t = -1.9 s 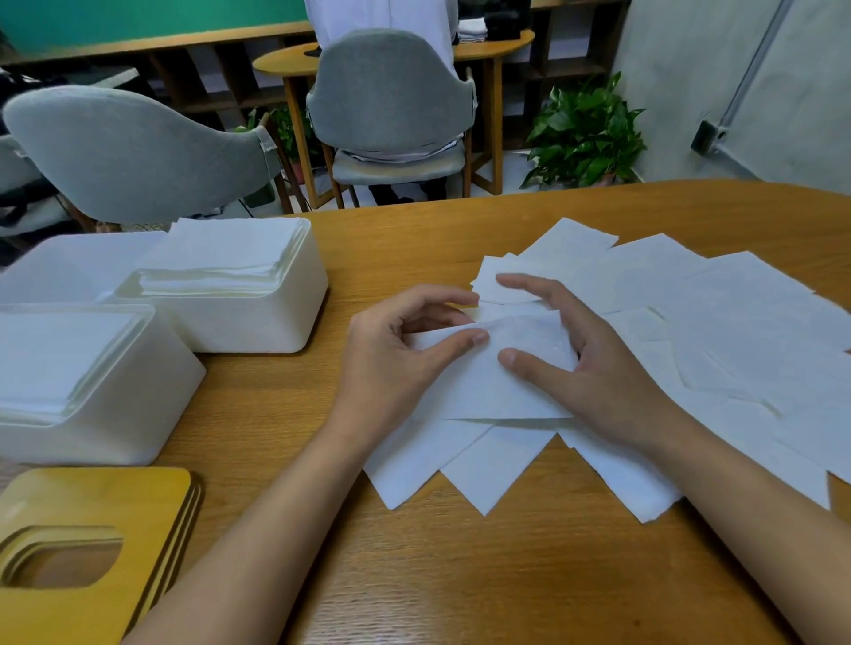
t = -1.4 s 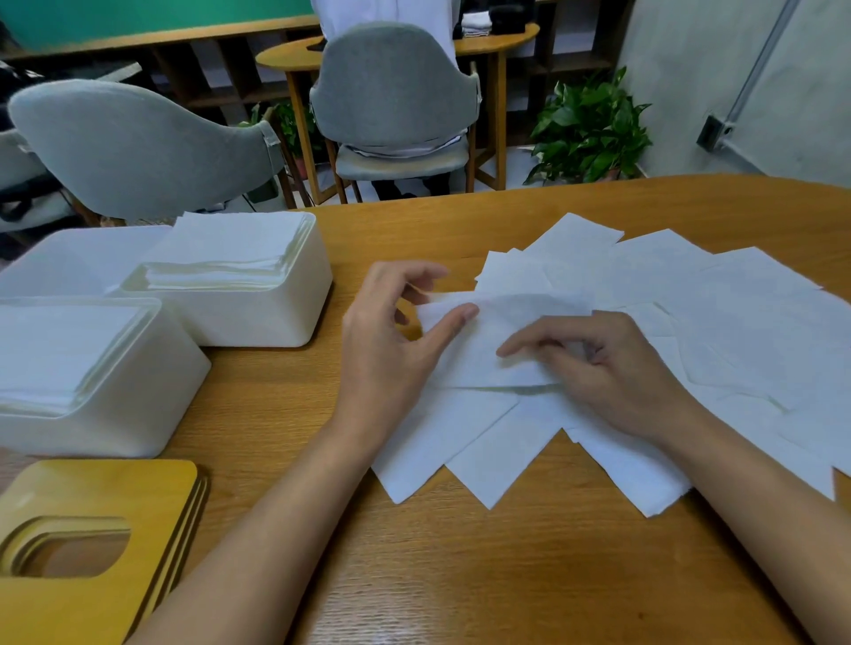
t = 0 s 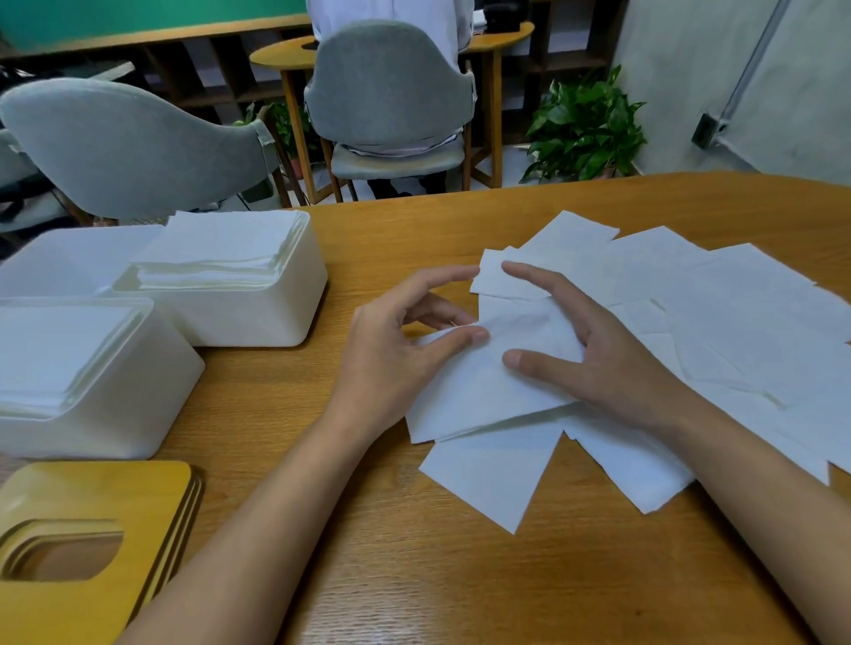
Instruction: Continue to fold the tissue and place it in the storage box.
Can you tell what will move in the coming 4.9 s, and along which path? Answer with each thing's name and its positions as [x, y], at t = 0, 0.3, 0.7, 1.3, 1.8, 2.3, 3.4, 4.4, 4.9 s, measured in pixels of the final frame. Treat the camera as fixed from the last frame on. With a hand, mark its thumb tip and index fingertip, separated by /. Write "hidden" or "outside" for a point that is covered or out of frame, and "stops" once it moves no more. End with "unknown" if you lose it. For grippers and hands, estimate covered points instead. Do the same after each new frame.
stack of folded white tissues: [512, 356] [507, 361] [502, 364] [533, 313] [545, 297] [526, 333] [505, 338] [556, 290] [563, 280]
pile of loose white tissues: [705, 340] [705, 340] [705, 340] [705, 340] [705, 340] [705, 340] [705, 340] [679, 367] [604, 387]
white tissue: [495, 465] [495, 465] [495, 465] [495, 465] [485, 425] [466, 380] [504, 338] hidden hidden
left hand: [483, 329]/[471, 269] [492, 331]/[475, 274] [486, 324]/[466, 274] [498, 358]/[462, 271] [500, 379]/[496, 373] [491, 345]/[484, 280] [483, 314]/[443, 251] [528, 386]/[516, 393] [469, 382]/[473, 355]
right hand: [504, 353]/[502, 268] [498, 360]/[504, 254] [511, 348]/[523, 243] [562, 312]/[537, 281] [561, 300]/[545, 268] [517, 344]/[501, 316] [525, 321]/[549, 229] [582, 299]/[555, 276] [589, 290]/[567, 267]

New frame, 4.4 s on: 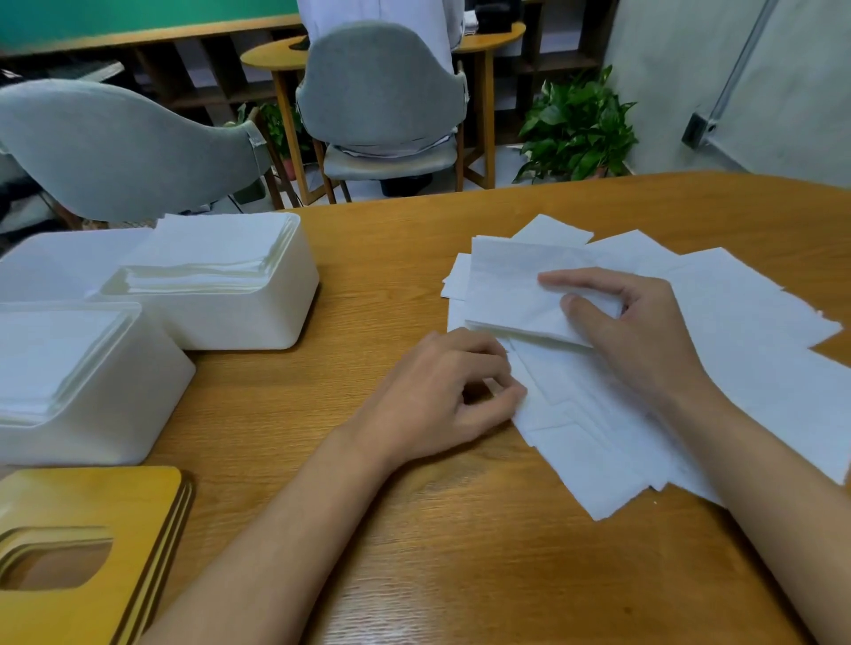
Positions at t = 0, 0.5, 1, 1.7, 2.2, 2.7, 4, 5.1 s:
stack of folded white tissues: [545, 290] [552, 280] [546, 285] [547, 274] [557, 322] [497, 323] [544, 286] [553, 274]
pile of loose white tissues: [665, 366] [592, 386] [565, 393] [567, 400] stops
white tissue: hidden [519, 393] [489, 399] [460, 349] [471, 315] [494, 323] hidden hidden
white tissue: hidden hidden [585, 408] [585, 408] [585, 408] [585, 408] [585, 408] [521, 398]
left hand: [518, 386]/[507, 393] [460, 382]/[464, 355] [473, 367]/[466, 377] [426, 308]/[431, 304] [416, 283]/[415, 277] [451, 306]/[433, 291] [527, 419]/[543, 374] [483, 355]/[487, 360]
right hand: [571, 299]/[544, 277] [577, 290]/[556, 268] [571, 295]/[547, 273] [568, 294]/[546, 249] [550, 285]/[521, 271] [520, 315]/[536, 228] [566, 298]/[544, 270] [574, 288]/[552, 259]

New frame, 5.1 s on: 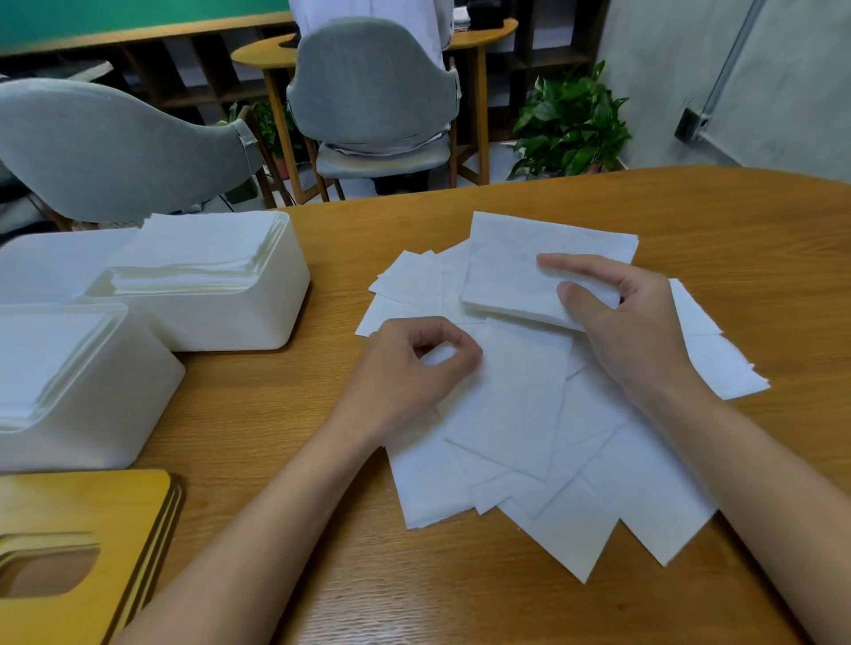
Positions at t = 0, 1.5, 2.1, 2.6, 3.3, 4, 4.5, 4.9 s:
stack of folded white tissues: [545, 270] [538, 296] [541, 294] [526, 326] [505, 340] [504, 321] [486, 317] [534, 275]
white tissue: [512, 395] [488, 353] [490, 341] [472, 351] [481, 361] hidden hidden hidden
left hand: [476, 352]/[480, 357] [462, 321]/[461, 294] [462, 314]/[451, 306] [438, 305]/[446, 294] [468, 316]/[464, 291] [477, 352]/[463, 296] [458, 316]/[425, 250] [473, 348]/[444, 285]
right hand: [566, 284]/[544, 255] [501, 336]/[491, 290] [515, 329]/[525, 239] [522, 311]/[530, 220] [490, 331]/[512, 226] [534, 331]/[517, 244] [507, 329]/[560, 201] [546, 296]/[529, 265]

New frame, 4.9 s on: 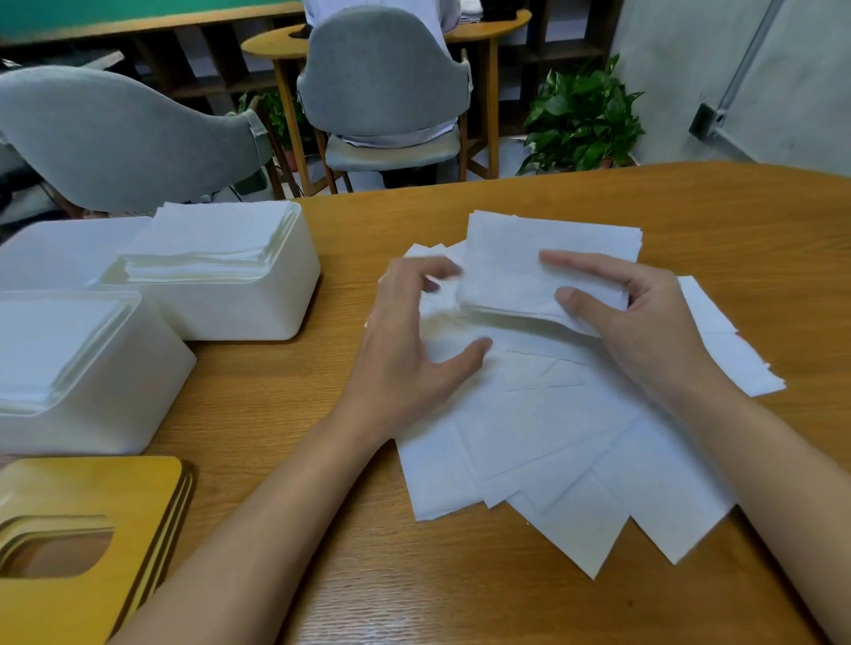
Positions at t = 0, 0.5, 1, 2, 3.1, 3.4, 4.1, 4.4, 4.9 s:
stack of folded white tissues: [548, 270] [539, 281] [515, 318] [518, 307] [535, 290] [543, 279] [495, 328] [503, 314] [509, 317]
white tissue: [525, 366] [526, 356] [492, 322] [518, 310] hidden hidden hidden hidden hidden
white tissue: [529, 426] [529, 426] [529, 426] [529, 426] [528, 417] [513, 381] [489, 331] [503, 317] hidden
left hand: [484, 343]/[457, 278] [490, 363]/[500, 354] [468, 305]/[456, 264] [483, 302]/[437, 245] [521, 387]/[502, 368] [487, 337]/[488, 330] [460, 298]/[452, 289] [446, 279]/[410, 246] [494, 328]/[444, 237]
right hand: [560, 291]/[543, 260] [556, 302]/[537, 265] [534, 327]/[515, 314] [546, 300]/[582, 198] [556, 298]/[534, 281] [563, 291]/[541, 272] [509, 326]/[522, 227] [525, 306]/[558, 206] [535, 322]/[551, 216]

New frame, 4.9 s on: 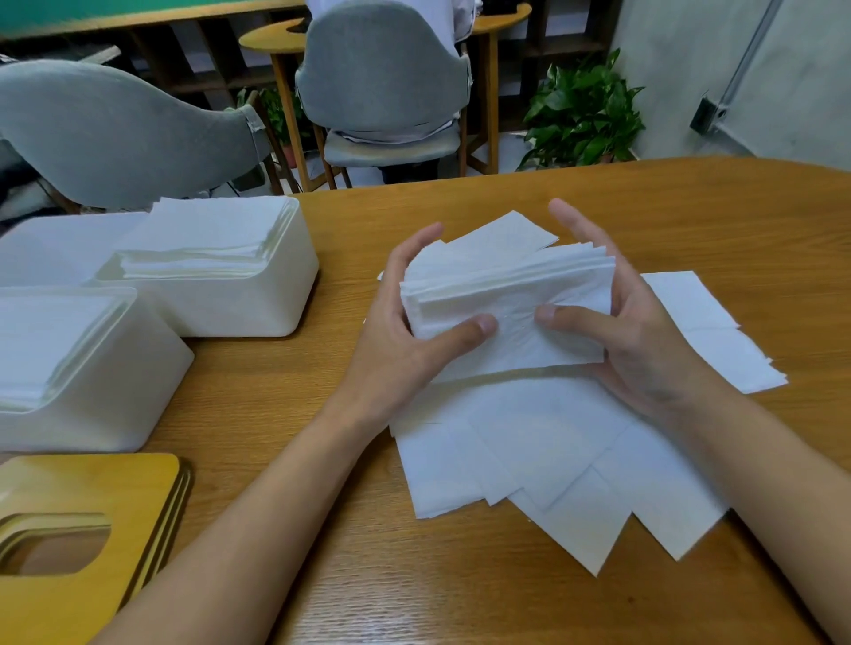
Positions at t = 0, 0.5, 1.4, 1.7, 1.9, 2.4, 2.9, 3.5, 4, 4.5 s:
stack of folded white tissues: [508, 313] [496, 318] [538, 280] [532, 287] [535, 276] [532, 285] [509, 317] [505, 319] [514, 310] [511, 311]
white tissue: [543, 428] [543, 428] [543, 428] [547, 424] [533, 376] [518, 319] [502, 327] [504, 326] [512, 318] [510, 314]
left hand: [493, 324]/[443, 231] [476, 311]/[436, 240] [540, 419]/[506, 373] [529, 407]/[510, 394] [501, 363]/[498, 345] [472, 318]/[460, 262] [469, 311]/[449, 260] [472, 305]/[444, 274] [460, 303]/[446, 287] [446, 292]/[435, 279]
right hand: [535, 318]/[551, 210] [523, 315]/[569, 202] [567, 287]/[542, 266] [560, 292]/[535, 276] [566, 286]/[542, 263] [566, 268]/[528, 273] [555, 268]/[508, 289] [524, 305]/[516, 297] [527, 303]/[521, 290] [532, 300]/[516, 293]

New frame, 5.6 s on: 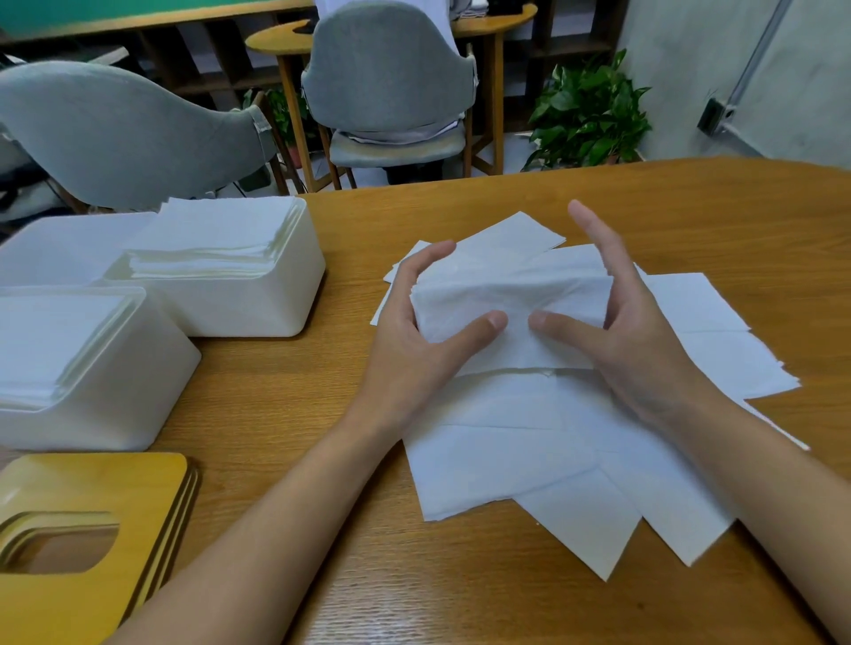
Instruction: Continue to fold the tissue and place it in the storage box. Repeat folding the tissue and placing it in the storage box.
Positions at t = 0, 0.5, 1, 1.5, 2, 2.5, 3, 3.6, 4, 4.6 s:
stack of folded white tissues: [512, 317] [510, 319] [449, 284] [142, 209] [11, 195] [67, 256] [86, 271] stops
left hand: [503, 315]/[458, 244] [489, 319]/[463, 262] [413, 250]/[383, 174] [72, 190]/[93, 190] outside [57, 262]/[57, 245] [51, 253]/[63, 223] [190, 222]/[186, 105] [459, 330]/[449, 246] [485, 339]/[485, 285]
right hand: [528, 318]/[565, 205] [509, 323]/[561, 208] [498, 289]/[479, 251] [199, 212]/[216, 164] [50, 205]/[73, 179] [89, 277]/[101, 239] [78, 259]/[111, 221] [234, 238]/[253, 139] [479, 325]/[484, 255] [507, 340]/[515, 291]

